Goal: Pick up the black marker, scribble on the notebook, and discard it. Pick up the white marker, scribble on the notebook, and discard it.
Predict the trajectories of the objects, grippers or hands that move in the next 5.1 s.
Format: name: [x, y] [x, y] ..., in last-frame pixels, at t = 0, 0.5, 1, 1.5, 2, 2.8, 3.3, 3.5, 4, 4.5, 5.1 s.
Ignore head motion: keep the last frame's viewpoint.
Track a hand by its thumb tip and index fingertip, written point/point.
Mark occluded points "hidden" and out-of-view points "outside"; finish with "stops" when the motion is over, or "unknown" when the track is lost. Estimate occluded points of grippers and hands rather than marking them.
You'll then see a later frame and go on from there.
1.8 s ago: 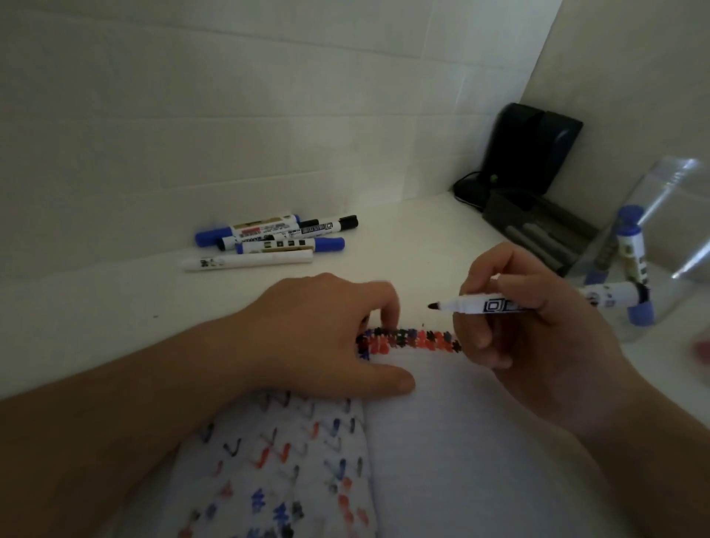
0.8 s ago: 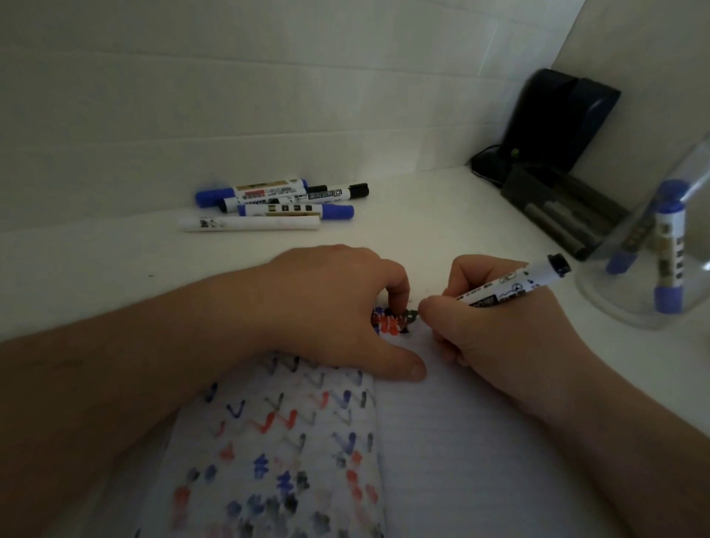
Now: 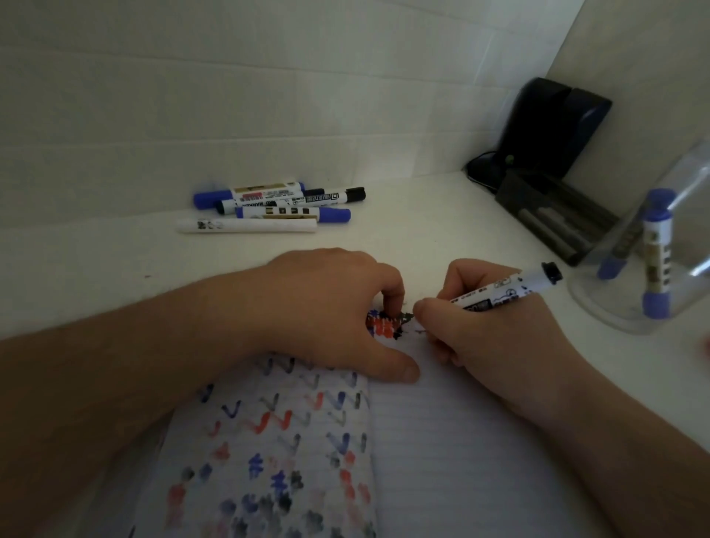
black-capped marker: [487, 297] [526, 260] [470, 270] [459, 262] [519, 189] [450, 212] [523, 156] [565, 178] hidden hidden hidden
slim white marker: [246, 226] [246, 226] [246, 226] [246, 226] [246, 226] [246, 226] [246, 226] [246, 226] [246, 226] [322, 233] [427, 243]
left hand: [430, 375]/[403, 314] [395, 265]/[412, 267] [415, 277]/[431, 250] [406, 263]/[419, 250] [421, 251]/[425, 192] [416, 284]/[440, 289] [417, 289]/[436, 297] [418, 289]/[434, 299] [325, 222]/[337, 213] [325, 188]/[347, 163] [394, 194]/[409, 191]
right hand: [421, 309]/[448, 321] [493, 241]/[485, 249] [483, 260]/[481, 265] [471, 255]/[467, 269] [551, 185]/[517, 194] [489, 204]/[505, 189] [535, 190]/[532, 191] [560, 186]/[560, 184] [414, 234]/[413, 194] [421, 253]/[418, 206] [472, 206]/[476, 231]

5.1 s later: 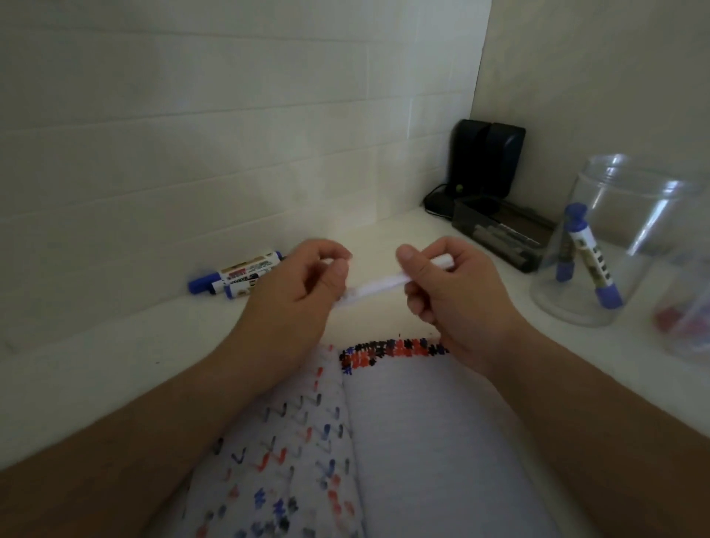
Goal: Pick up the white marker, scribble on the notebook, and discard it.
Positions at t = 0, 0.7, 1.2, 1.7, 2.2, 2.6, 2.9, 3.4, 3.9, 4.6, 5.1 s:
slim white marker: [384, 284] [421, 283] [437, 269] [430, 307] [432, 307] [433, 306] [433, 305] [452, 281] [439, 279] [391, 271] [398, 275]
left hand: [340, 256]/[351, 251] [391, 310]/[376, 312] [383, 305]/[383, 289] [390, 396]/[380, 351] [389, 395]/[377, 354] [390, 395]/[378, 354] [389, 395]/[377, 355] [357, 325]/[358, 293] [354, 304]/[356, 290] [340, 257]/[360, 264] [354, 270]/[358, 285]
right hand: [404, 252]/[415, 269] [365, 297]/[393, 299] [408, 271]/[401, 268] [392, 330]/[411, 332] [395, 329]/[413, 333] [397, 327]/[414, 332] [395, 327]/[413, 333] [403, 299]/[429, 304] [396, 272]/[412, 285] [422, 261]/[370, 267] [408, 264]/[389, 276]

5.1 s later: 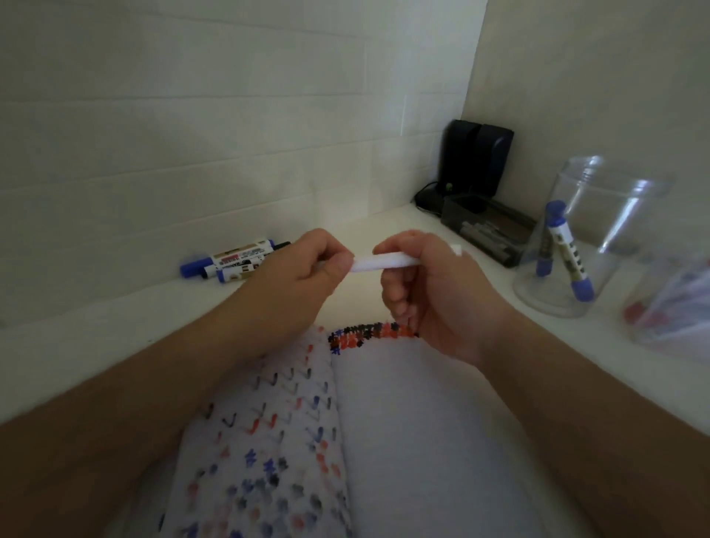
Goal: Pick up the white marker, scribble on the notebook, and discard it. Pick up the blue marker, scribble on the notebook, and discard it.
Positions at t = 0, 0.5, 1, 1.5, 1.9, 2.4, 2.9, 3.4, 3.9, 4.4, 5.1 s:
slim white marker: [388, 261] outside outside hidden hidden hidden hidden hidden hidden hidden hidden
blue-capped marker: [241, 271] [241, 271] [241, 271] [241, 271] [241, 271] [292, 270] [394, 283] [407, 282] [428, 298] [425, 303] [426, 305]
left hand: [346, 254]/[350, 269] outside outside outside [351, 320]/[360, 292] [295, 264]/[283, 268] [369, 284]/[364, 278] [380, 296]/[384, 287] [386, 377]/[364, 335] stops
right hand: [398, 250]/[380, 261] outside outside outside [377, 351]/[381, 331] [299, 355]/[317, 318] [373, 264]/[367, 260] [379, 271]/[377, 270] [380, 313]/[395, 316] [381, 322]/[402, 325] [380, 326]/[404, 327]

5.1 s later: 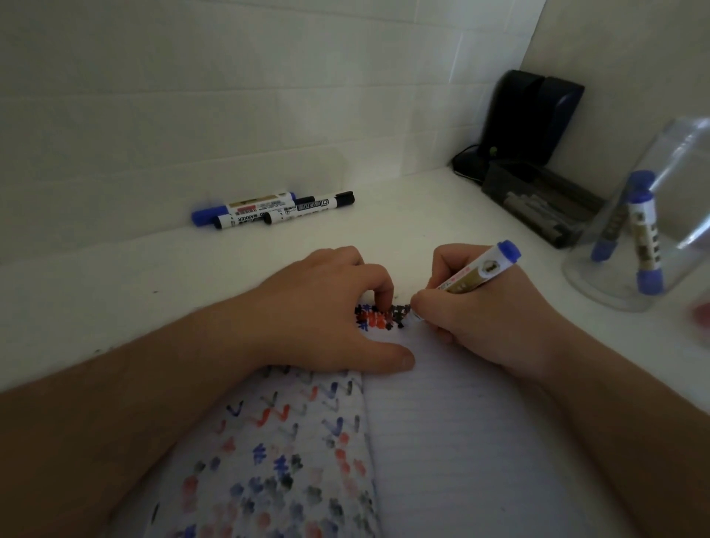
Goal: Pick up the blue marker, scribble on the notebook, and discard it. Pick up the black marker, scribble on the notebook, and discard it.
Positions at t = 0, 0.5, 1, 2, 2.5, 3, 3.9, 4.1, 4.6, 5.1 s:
blue-capped marker: [465, 282] [465, 280] [478, 264] [419, 255] [420, 244] [489, 305] outside outside hidden hidden
left hand: [417, 359]/[392, 308] [416, 360]/[391, 310] [420, 346]/[400, 298] [369, 266]/[389, 241] [389, 233]/[392, 245] [451, 311]/[435, 309] outside outside [446, 288]/[457, 272] [308, 232]/[311, 207]
right hand: [414, 301]/[445, 305] [416, 298]/[446, 304] [420, 285]/[453, 285] [450, 252]/[421, 246] [434, 248]/[434, 249] [483, 304]/[481, 303] outside outside [532, 315]/[534, 284] [383, 258]/[391, 266]

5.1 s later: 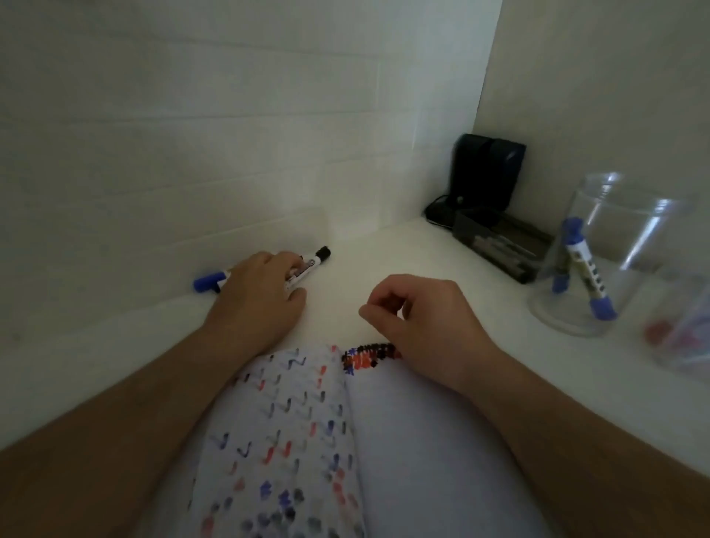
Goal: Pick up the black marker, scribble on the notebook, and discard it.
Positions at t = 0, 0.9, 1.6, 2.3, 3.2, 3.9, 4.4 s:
black-capped marker: [301, 272] [418, 293] [430, 289] [436, 317] [435, 318] [438, 316] [453, 282]
left hand: [299, 289]/[300, 265] [428, 308]/[434, 243] [401, 309]/[401, 310] [396, 389]/[374, 350] [394, 390]/[373, 351] [394, 390]/[374, 351] [350, 308]/[362, 281]
right hand: [364, 308]/[371, 315] [392, 314]/[380, 307] [399, 278]/[424, 301] [397, 335]/[423, 339] [396, 339]/[426, 340] [398, 333]/[424, 339] [417, 283]/[434, 289]

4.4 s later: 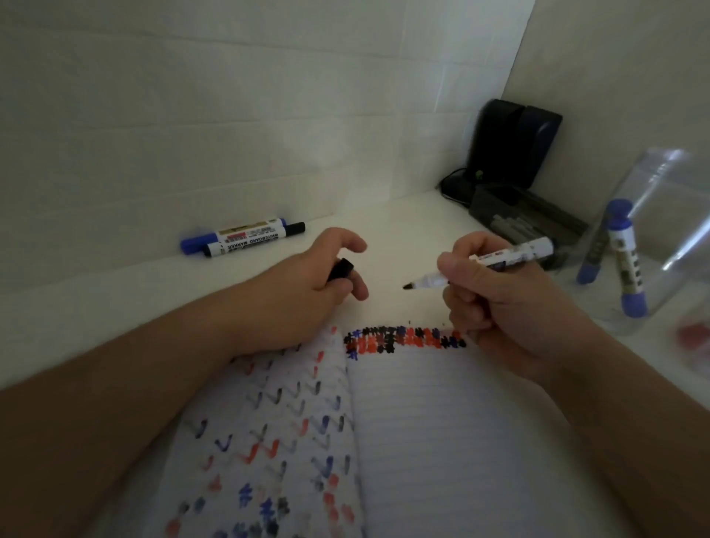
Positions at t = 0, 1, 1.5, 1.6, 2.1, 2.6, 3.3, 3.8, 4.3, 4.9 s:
black-capped marker: [484, 264] [415, 264] [429, 265] [424, 276] [496, 183] [512, 203] [533, 230] stops
black-capped whiteboard marker: [254, 240] [254, 240] [254, 240] [254, 240] [254, 240] [254, 240] [278, 239] [363, 201] [477, 287] [495, 288]
left hand: [355, 285]/[371, 255] [369, 254]/[381, 258] [388, 256]/[392, 251] [398, 264]/[402, 258] [403, 305]/[423, 278] [399, 301]/[417, 286] [269, 252]/[273, 225] [360, 157]/[375, 177] [455, 290]/[456, 290] [463, 299]/[477, 299]
right hand: [439, 262]/[458, 271] [431, 268]/[426, 261] [424, 271]/[427, 265] [423, 284]/[431, 280] [505, 202]/[505, 185] [521, 216]/[527, 213] [440, 279]/[424, 261] [414, 289]/[421, 221] [434, 261]/[430, 246] [492, 258]/[417, 259]

